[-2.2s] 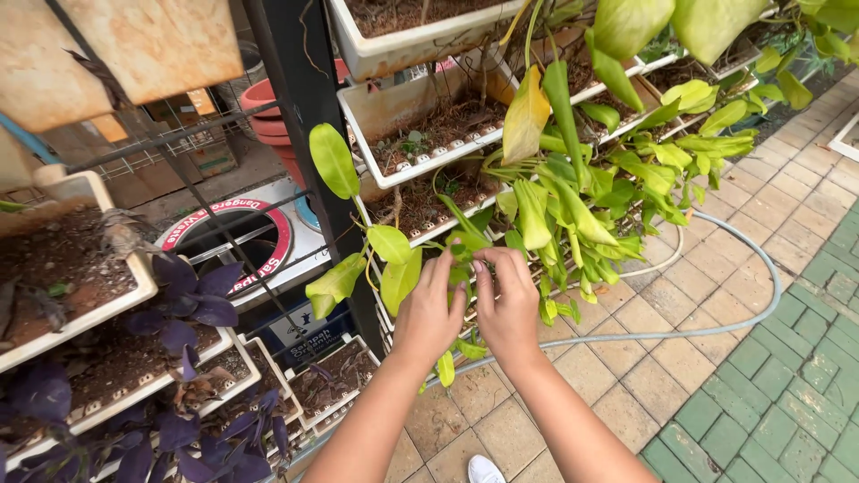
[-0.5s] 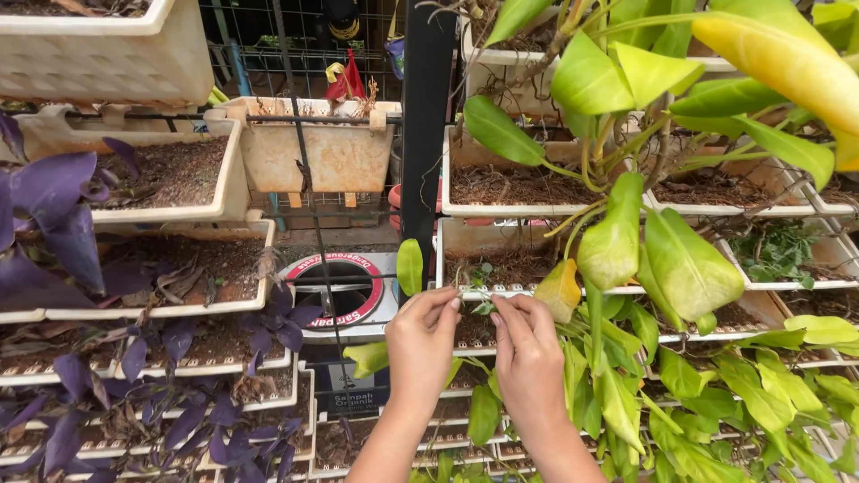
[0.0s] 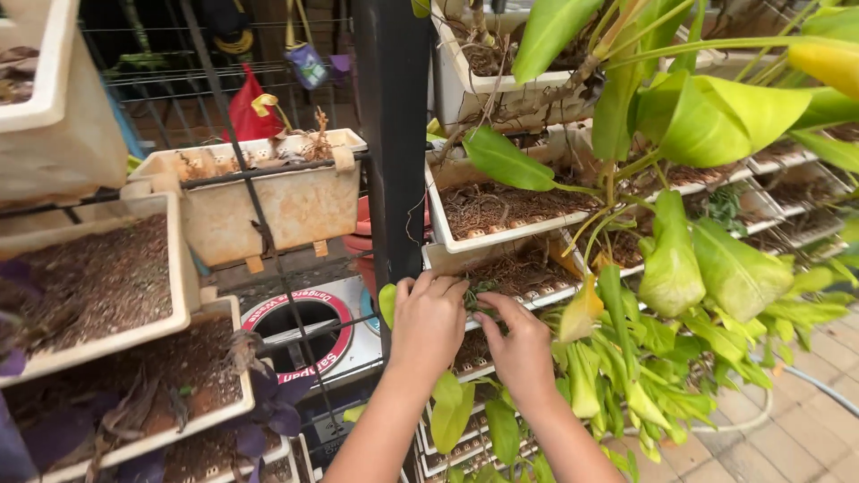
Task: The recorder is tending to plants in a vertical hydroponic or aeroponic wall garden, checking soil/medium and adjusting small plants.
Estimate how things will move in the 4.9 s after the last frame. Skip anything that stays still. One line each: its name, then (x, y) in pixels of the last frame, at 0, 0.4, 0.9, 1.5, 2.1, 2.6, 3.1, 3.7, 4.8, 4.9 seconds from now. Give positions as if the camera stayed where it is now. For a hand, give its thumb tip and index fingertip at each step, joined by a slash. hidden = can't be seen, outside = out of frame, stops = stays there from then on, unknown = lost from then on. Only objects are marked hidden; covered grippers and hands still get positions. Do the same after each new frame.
left hand: (459, 303)/(464, 285) (442, 315)/(447, 307) (449, 314)/(447, 311) (451, 315)/(454, 310) (451, 318)/(460, 305) (454, 322)/(461, 304) (452, 323)/(458, 306) (452, 323)/(457, 307) (445, 325)/(453, 317) (445, 325)/(452, 319)
right hand: (481, 316)/(483, 294) (470, 319)/(475, 296) (486, 298)/(489, 291) (486, 293)/(484, 286) (473, 304)/(473, 300) (489, 310)/(480, 315) (489, 289)/(487, 280) (471, 309)/(473, 307) stops

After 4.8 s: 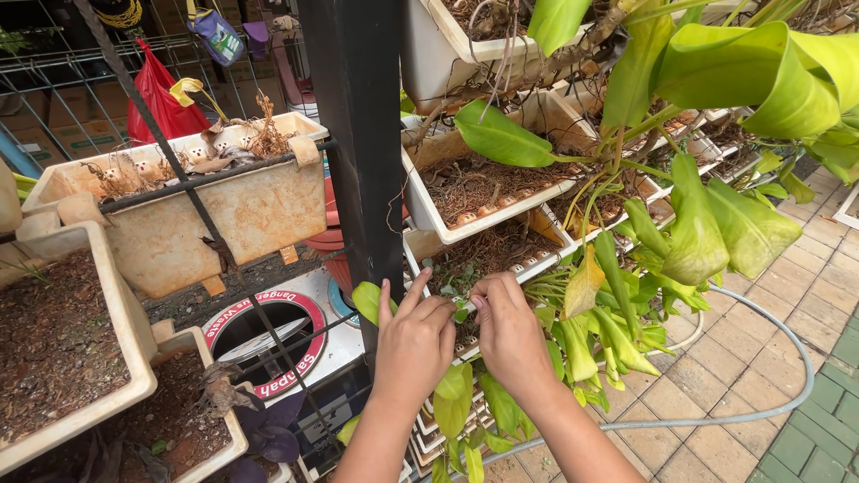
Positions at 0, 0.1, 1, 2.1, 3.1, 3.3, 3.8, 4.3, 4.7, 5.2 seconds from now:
right hand: (479, 299)/(479, 293) (478, 300)/(475, 296) (482, 325)/(485, 319) (473, 323)/(483, 314) (494, 295)/(481, 265) (486, 328)/(469, 303) (481, 331)/(476, 319) (486, 306)/(470, 289) (476, 315)/(470, 304) (485, 315)/(472, 301)

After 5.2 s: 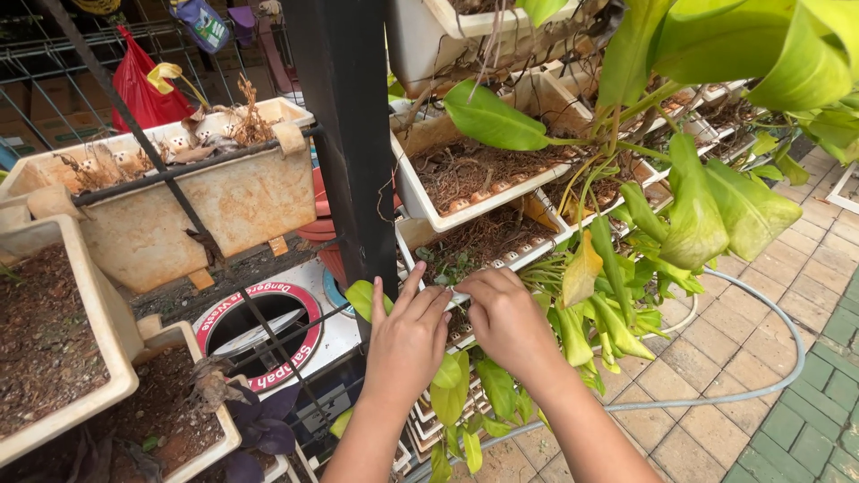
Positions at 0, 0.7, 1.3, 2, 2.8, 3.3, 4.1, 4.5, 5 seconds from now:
left hand: (443, 316)/(447, 296) (442, 320)/(447, 290) (442, 313)/(447, 291) (439, 303)/(444, 297) (447, 299)/(451, 287) (446, 301)/(448, 298) (428, 294)/(433, 287) (435, 294)/(440, 290) (436, 305)/(445, 296)
right hand: (475, 303)/(462, 289) (471, 263)/(471, 251) (460, 304)/(462, 295) (458, 305)/(458, 298) (453, 302)/(448, 283) (466, 297)/(464, 286) (450, 298)/(444, 277) (448, 298)/(449, 289) (447, 301)/(452, 306)

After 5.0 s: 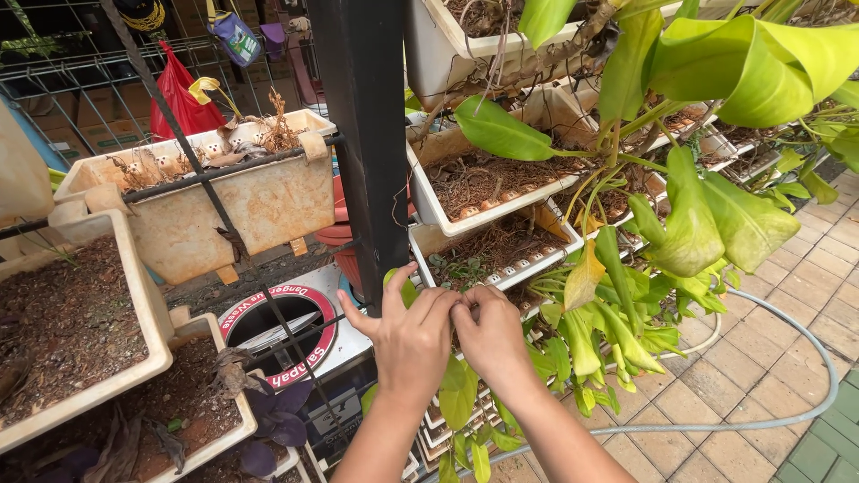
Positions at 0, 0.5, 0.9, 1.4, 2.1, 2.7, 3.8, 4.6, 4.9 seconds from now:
left hand: (445, 307)/(454, 298) (457, 314)/(465, 305) (448, 291)/(458, 278) (364, 373)/(367, 341) (188, 441)/(184, 402) outside outside (197, 345)/(191, 338) (389, 342)/(376, 344)
right hand: (457, 304)/(462, 309) (475, 322)/(483, 322) (481, 294)/(486, 292) (382, 336)/(373, 317) (206, 365)/(197, 341) outside/(18, 237) outside/(11, 292) (401, 355)/(436, 368) (509, 372)/(531, 371)

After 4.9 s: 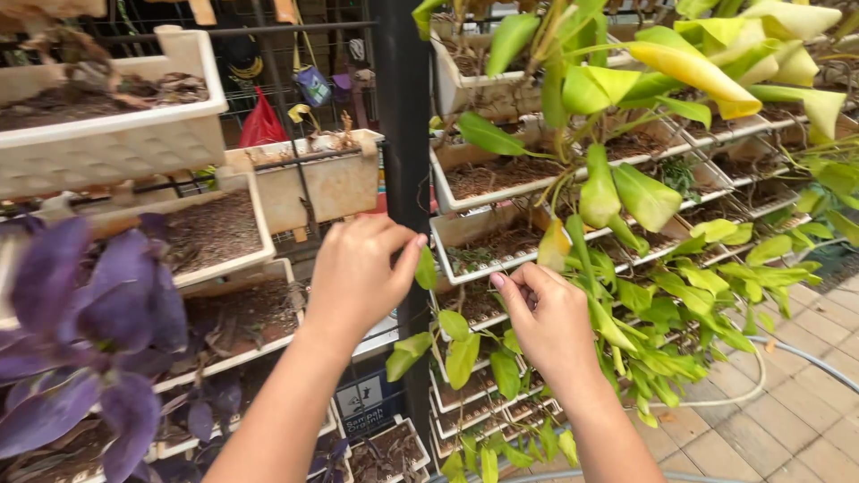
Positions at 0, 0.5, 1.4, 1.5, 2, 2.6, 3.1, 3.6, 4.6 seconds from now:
left hand: (420, 241)/(411, 247) (448, 256)/(444, 257) (461, 269)/(461, 264) (470, 274)/(469, 270) (470, 344)/(476, 336) (449, 341)/(461, 334) (451, 333)/(456, 331) (459, 331)/(461, 323) (478, 322)/(480, 313)
right hand: (496, 279)/(513, 286) (489, 279)/(500, 282) (509, 264)/(506, 256) (512, 272)/(510, 262) (513, 331)/(511, 324) (483, 331)/(475, 329) (508, 313)/(506, 313) (497, 321)/(486, 309) (491, 312)/(492, 296)

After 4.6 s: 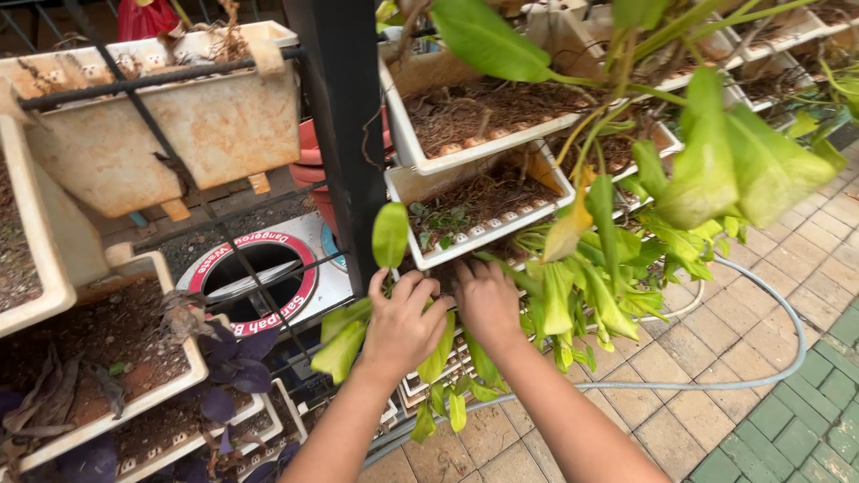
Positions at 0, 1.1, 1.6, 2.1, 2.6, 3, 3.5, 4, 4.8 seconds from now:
left hand: (443, 314)/(446, 303) (841, 284)/(857, 268) (776, 177)/(787, 155) (728, 138)/(736, 101) (727, 130)/(724, 114) (728, 129)/(730, 123) (705, 130)/(710, 119) (706, 123)/(708, 111) (705, 124)/(706, 121)
right hand: (460, 286)/(462, 265) outside (786, 172)/(787, 161) (746, 134)/(743, 126) (732, 126)/(729, 124) (745, 120)/(746, 117) (760, 98)/(763, 93) (731, 113)/(730, 105) (736, 118)/(732, 118)

